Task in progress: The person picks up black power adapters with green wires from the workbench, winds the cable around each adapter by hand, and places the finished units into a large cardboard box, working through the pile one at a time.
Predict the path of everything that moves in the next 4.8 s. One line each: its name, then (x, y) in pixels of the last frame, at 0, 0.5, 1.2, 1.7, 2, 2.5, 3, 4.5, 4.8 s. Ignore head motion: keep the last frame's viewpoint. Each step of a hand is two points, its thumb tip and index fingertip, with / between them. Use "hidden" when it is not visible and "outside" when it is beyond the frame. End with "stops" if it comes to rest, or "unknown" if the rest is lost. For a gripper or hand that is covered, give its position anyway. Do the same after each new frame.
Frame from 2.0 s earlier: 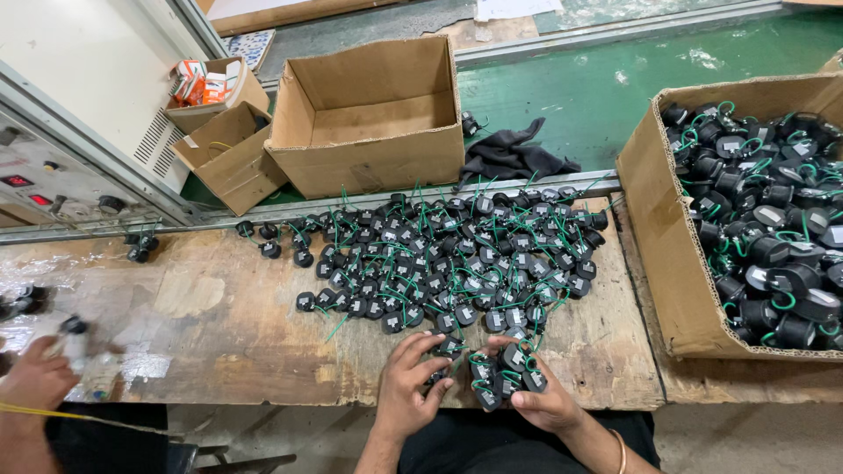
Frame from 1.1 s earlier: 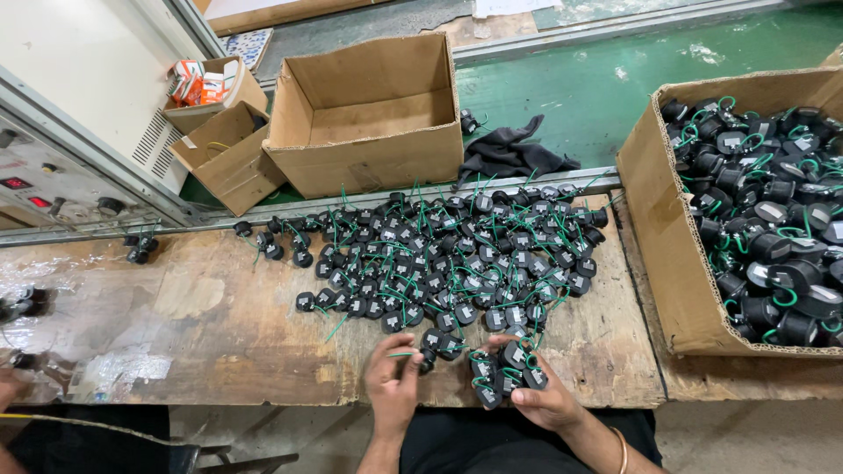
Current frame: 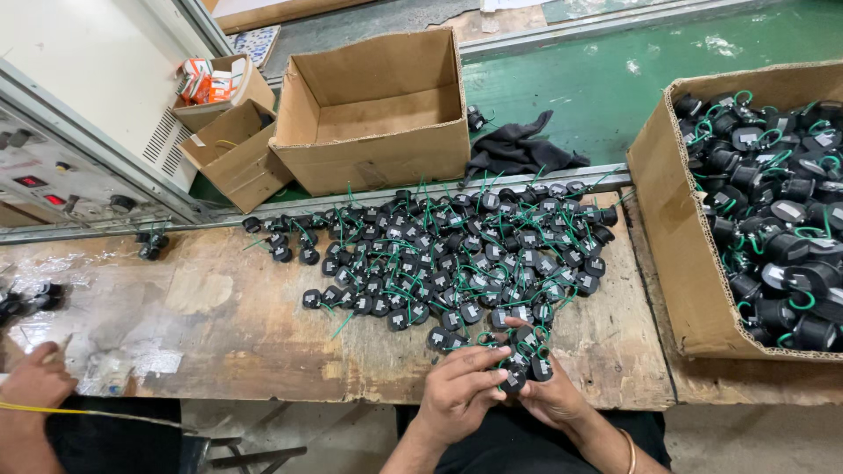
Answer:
bunch of black adapters with green wires: (523, 359) (515, 363) (519, 361) (518, 361) (518, 363) (521, 363) (528, 352) (778, 373) outside
left hand: (504, 389)/(501, 373) (494, 370)/(483, 368) (509, 389)/(509, 373) (508, 378)/(508, 370) (500, 381)/(512, 375) (503, 379)/(516, 368) (524, 376)/(532, 363) (459, 361)/(457, 331) (460, 359)/(457, 333)
right hand: (523, 389)/(509, 321) (520, 394)/(501, 327) (526, 392)/(500, 326) (523, 393)/(502, 327) (519, 398)/(499, 328) (527, 395)/(502, 328) (536, 385)/(511, 322) (726, 419)/(809, 329) (812, 316)/outside

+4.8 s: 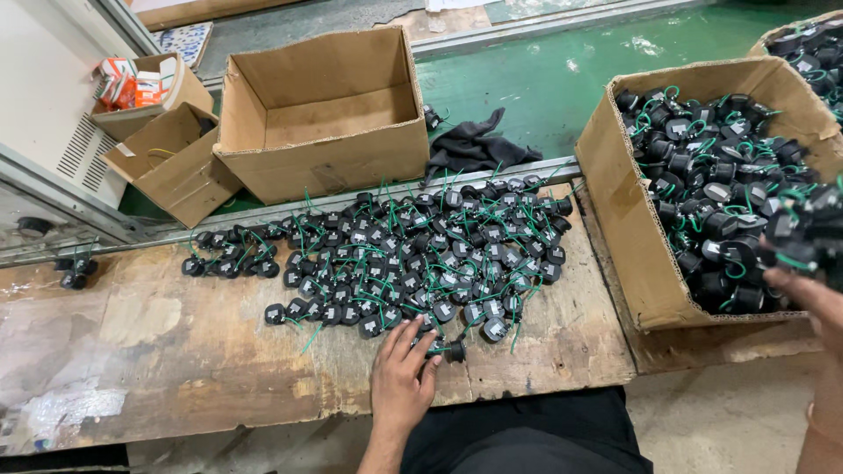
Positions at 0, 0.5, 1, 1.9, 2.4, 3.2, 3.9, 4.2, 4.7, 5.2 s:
black adapter with green wire: hidden (408, 344) (389, 352) (460, 374) (472, 387) (474, 384) (472, 380) (484, 386) (482, 391) hidden
black adapter with green wire: (432, 348) (432, 348) (432, 348) (432, 348) (432, 348) (413, 343) (443, 370) (473, 384) (470, 389) (478, 388)
left hand: (435, 359)/(431, 333) (410, 358)/(414, 340) (381, 350)/(380, 337) (458, 373)/(449, 366) (400, 344)/(389, 331) (415, 352)/(407, 335) (436, 363)/(430, 347) (463, 366)/(462, 354) (469, 381)/(450, 376) (395, 337)/(380, 312)
right hand: (745, 284)/(801, 211) (755, 99)/(766, 53) (630, 299)/(628, 293) (454, 386)/(462, 373) (460, 407)/(460, 383) (473, 397)/(452, 379) (463, 397)/(451, 361) (465, 401)/(455, 363) (467, 402)/(460, 380) (470, 397)/(457, 374)

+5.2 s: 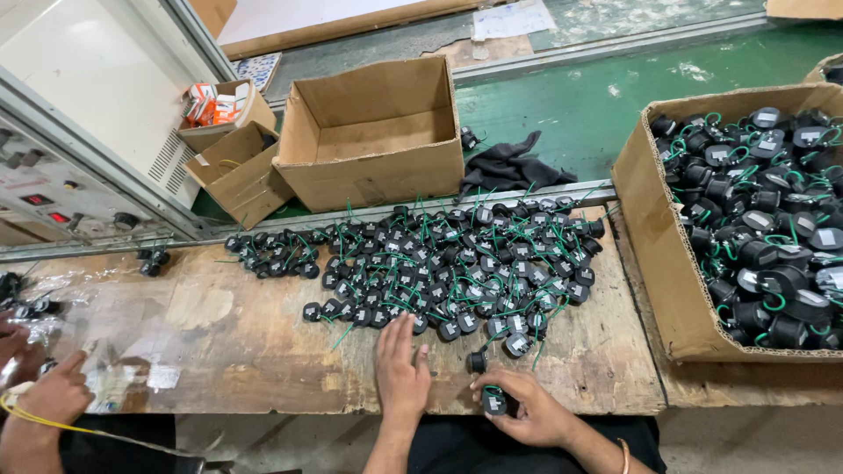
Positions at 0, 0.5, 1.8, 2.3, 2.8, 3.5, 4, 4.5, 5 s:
black adapter with green wire: (495, 400) (505, 386) (495, 375) (486, 398) hidden hidden (525, 426) (739, 262) hidden
black adapter with green wire: (416, 323) (387, 342) hidden hidden hidden hidden hidden hidden hidden
left hand: (420, 345)/(408, 320) (387, 349)/(375, 330) (507, 463)/(501, 455) outside (492, 338)/(559, 291) (491, 372)/(523, 313) (423, 383)/(385, 338) (467, 271)/(457, 235) (526, 168)/(532, 153)
right hand: (489, 411)/(477, 386) (490, 396)/(481, 390) (488, 419)/(482, 396) (483, 391)/(477, 366) (566, 339)/(586, 325) (480, 388)/(464, 358) (529, 457)/(514, 418) (739, 285)/(770, 264) (716, 283)/(732, 269)

